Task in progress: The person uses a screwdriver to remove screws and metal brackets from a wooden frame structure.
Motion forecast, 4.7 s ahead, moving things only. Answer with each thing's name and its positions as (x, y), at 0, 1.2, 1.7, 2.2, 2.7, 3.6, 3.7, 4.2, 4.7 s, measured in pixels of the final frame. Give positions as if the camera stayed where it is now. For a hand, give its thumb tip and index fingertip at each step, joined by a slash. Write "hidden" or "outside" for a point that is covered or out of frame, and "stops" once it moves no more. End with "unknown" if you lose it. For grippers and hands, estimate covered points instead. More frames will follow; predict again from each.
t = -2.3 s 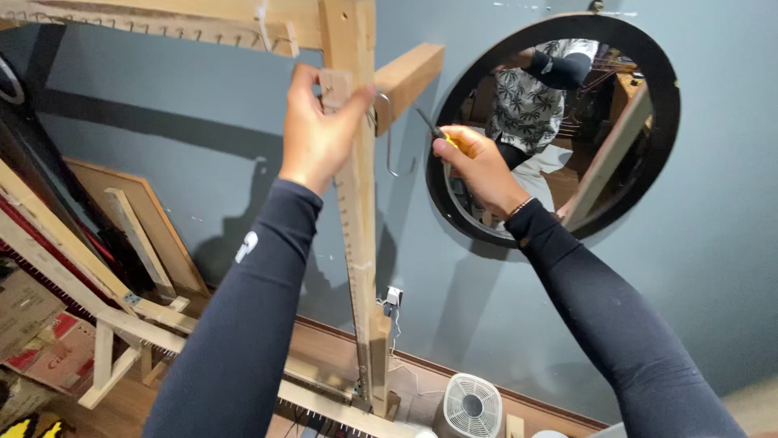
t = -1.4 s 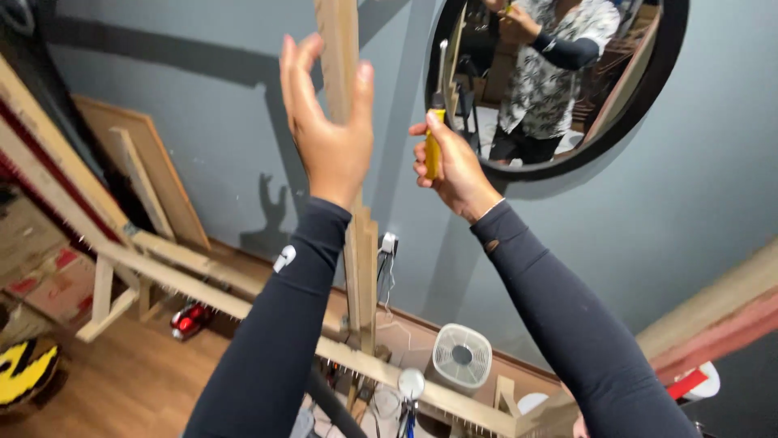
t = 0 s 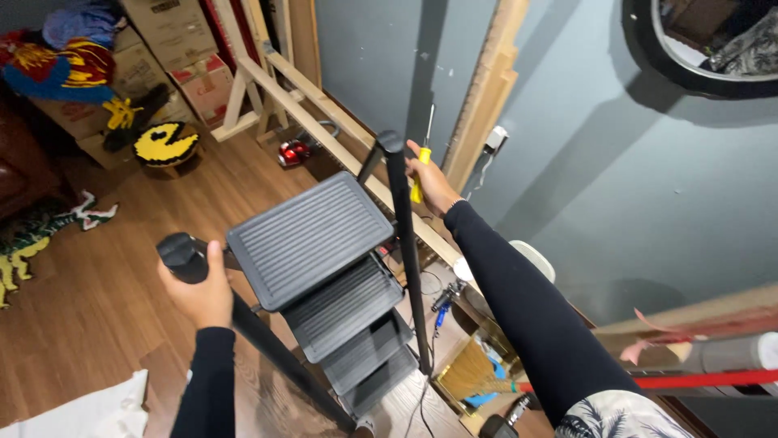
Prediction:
yellow-handled screwdriver: (423, 161) (297, 127) (400, 111) outside outside outside outside outside outside
black step ladder: (322, 280) (223, 244) (210, 233) (269, 180) (269, 180) (269, 180) (269, 180) hidden hidden
left hand: (217, 244)/(181, 245) (74, 194)/(62, 201) (71, 198)/(8, 195) outside outside outside outside outside outside
right hand: (411, 164)/(407, 143) (284, 132)/(281, 116) (385, 121)/(365, 104) outside outside outside outside outside outside

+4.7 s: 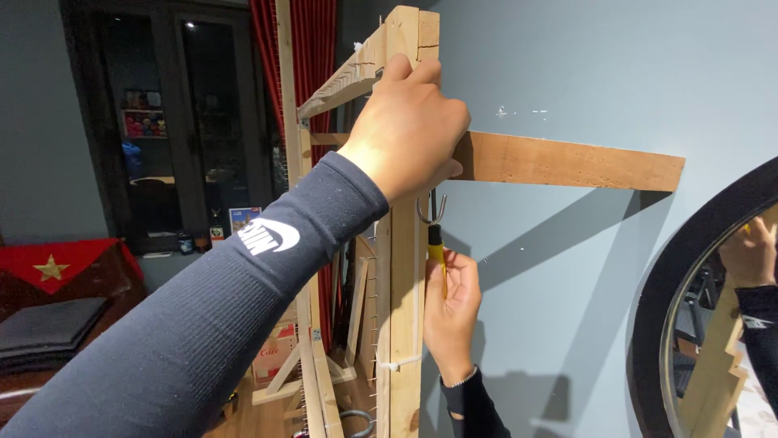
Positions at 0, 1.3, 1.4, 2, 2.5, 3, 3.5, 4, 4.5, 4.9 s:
yellow-handled screwdriver: (435, 247) (432, 249) (433, 251) (431, 251) (426, 267) (426, 268) (430, 265) (429, 265) (433, 262) (437, 261)
left hand: (450, 169)/(434, 142) (446, 167)/(432, 142) (444, 170)/(431, 143) (439, 166)/(433, 145) (440, 167)/(434, 147) (442, 164)/(435, 148) (437, 147)/(436, 149) (436, 148)/(436, 148) (438, 143)/(436, 153) (440, 143)/(438, 150)
right hand: (432, 266)/(437, 258) (436, 255)/(416, 247) (430, 258)/(423, 243) (429, 253)/(418, 248) (429, 258)/(416, 262) (432, 256)/(413, 266) (432, 263)/(417, 266) (432, 260)/(413, 259) (435, 260)/(420, 271) (448, 258)/(430, 266)

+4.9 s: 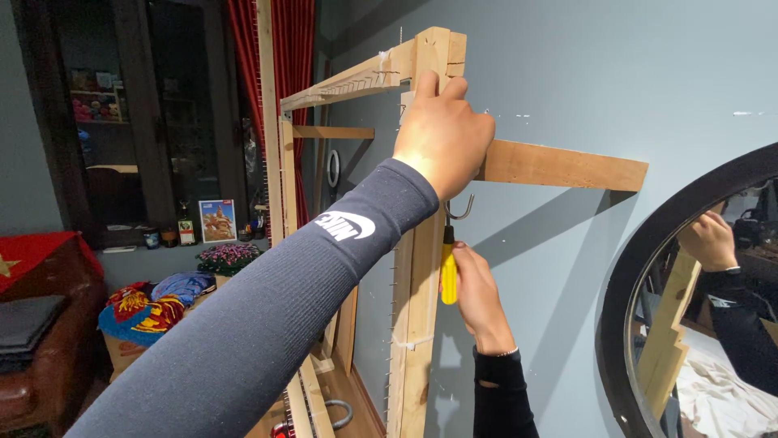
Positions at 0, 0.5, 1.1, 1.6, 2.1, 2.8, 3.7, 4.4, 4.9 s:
yellow-handled screwdriver: (449, 251) (447, 253) (454, 252) (460, 260) (464, 260) (460, 271) outside outside outside
left hand: (463, 141)/(461, 148) (462, 146)/(463, 148) (516, 157)/(505, 130) (484, 330)/(455, 294) (482, 314)/(453, 281) (480, 322)/(468, 302) outside outside outside
right hand: (459, 247)/(442, 255) (454, 250)/(439, 249) (448, 249)/(447, 237) (463, 232)/(450, 230) (462, 227)/(458, 223) (457, 196)/(449, 199) outside outside outside

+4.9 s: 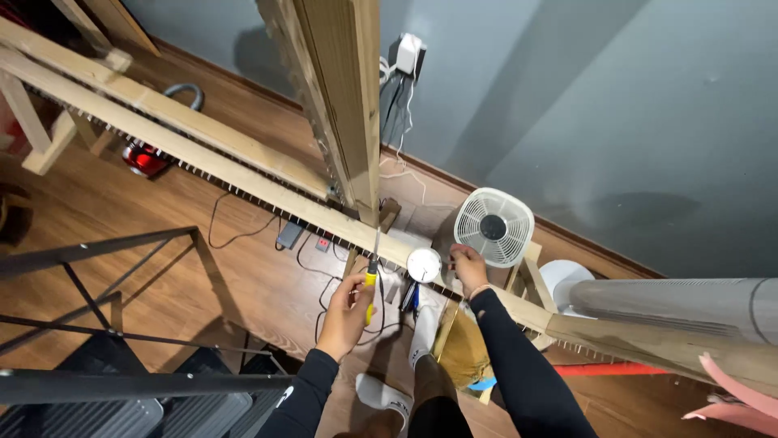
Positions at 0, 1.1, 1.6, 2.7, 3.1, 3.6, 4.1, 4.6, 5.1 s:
yellow-handled screwdriver: (371, 277) outside hidden hidden hidden hidden hidden hidden hidden
right hand: (452, 249)/(449, 247) outside unknown

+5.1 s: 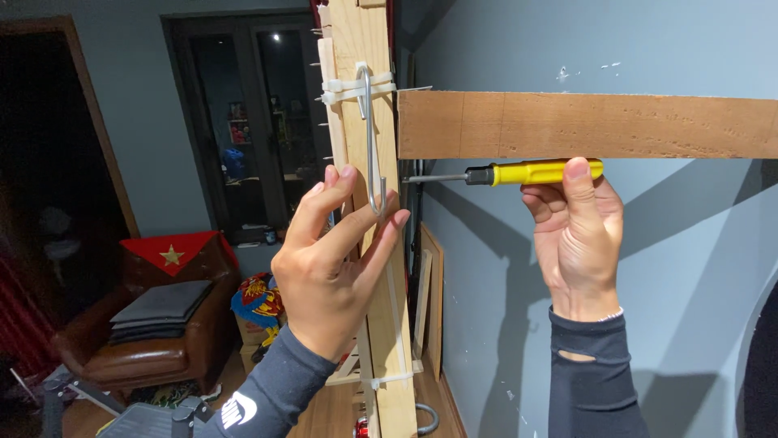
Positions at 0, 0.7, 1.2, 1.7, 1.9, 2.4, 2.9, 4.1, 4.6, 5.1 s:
yellow-handled screwdriver: (501, 174) (491, 180) (496, 178) (496, 178) (496, 179) (506, 183) (507, 179) (512, 179) (585, 196) (614, 239)
short brown wooden plank: (587, 125) (587, 125) (587, 125) (587, 125) (587, 125) (587, 125) (587, 125) (587, 125) (592, 136) (586, 143)
left hand: (394, 219)/(385, 194) (507, 251)/(493, 238) (510, 170)/(513, 177) (507, 173)/(515, 174) (506, 174)/(516, 175) (519, 180)/(530, 173) (526, 174)/(531, 179) (533, 163)/(536, 170) (506, 149)/(498, 144) (503, 158)/(493, 150)
right hand: (585, 165)/(557, 165) (566, 170)/(538, 176) (617, 154)/(558, 200) (589, 155)/(555, 193) (589, 157)/(557, 192) (602, 162)/(567, 194) (605, 153)/(569, 194) (624, 149)/(581, 190) (685, 183)/(638, 184) (698, 150)/(638, 165)

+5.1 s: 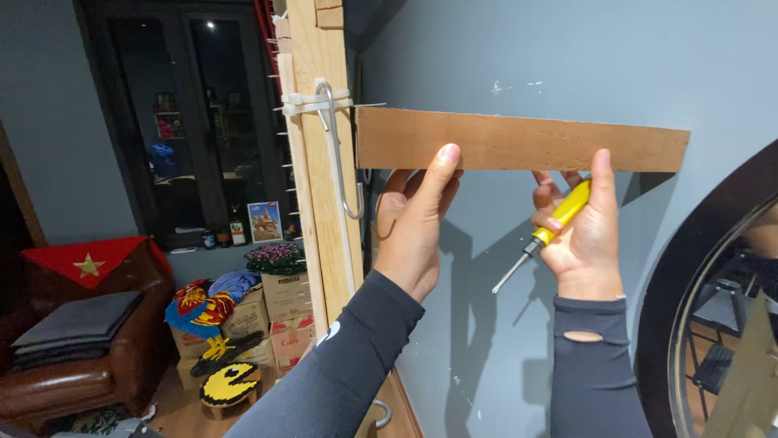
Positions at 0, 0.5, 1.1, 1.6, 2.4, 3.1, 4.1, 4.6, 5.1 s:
yellow-handled screwdriver: (547, 229) (541, 226) (485, 232) (431, 225) (425, 204) (440, 269) outside outside hidden
short brown wooden plank: (523, 142) (526, 137) (494, 129) (461, 149) (442, 143) (464, 230) outside outside outside
left hand: (450, 155)/(441, 147) (298, 306)/(292, 296) (326, 407)/(328, 341) (337, 413)/(344, 372) (346, 411)/(351, 368) (356, 407)/(356, 371) (259, 416)/(283, 437) outside outside
right hand: (613, 150)/(566, 162) (612, 149)/(564, 149) (539, 142)/(503, 138) (480, 147)/(452, 154) (471, 146)/(447, 150) (463, 232)/(444, 239) outside outside outside

